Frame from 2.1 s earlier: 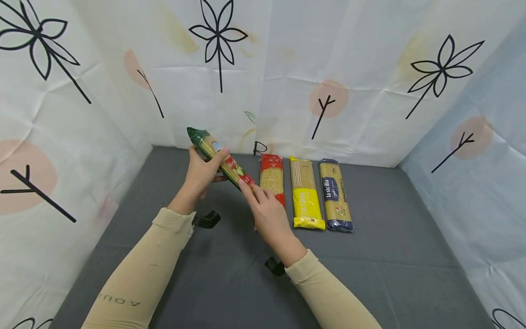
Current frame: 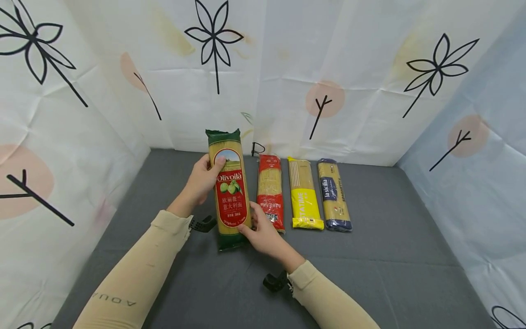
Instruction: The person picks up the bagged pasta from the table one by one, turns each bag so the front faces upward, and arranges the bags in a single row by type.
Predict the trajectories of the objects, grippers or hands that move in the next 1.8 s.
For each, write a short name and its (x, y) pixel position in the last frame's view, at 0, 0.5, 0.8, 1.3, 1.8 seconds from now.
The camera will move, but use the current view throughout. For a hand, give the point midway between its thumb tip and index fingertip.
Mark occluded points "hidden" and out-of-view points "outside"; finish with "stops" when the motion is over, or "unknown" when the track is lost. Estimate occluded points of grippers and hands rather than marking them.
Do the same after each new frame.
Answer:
green Olivoila pasta bag: (229, 189) (231, 189) (228, 201) (226, 195) (225, 194)
left hand: (222, 158) (227, 183) (223, 195) (221, 189) (212, 192)
right hand: (239, 214) (237, 210) (232, 215) (232, 208) (228, 214)

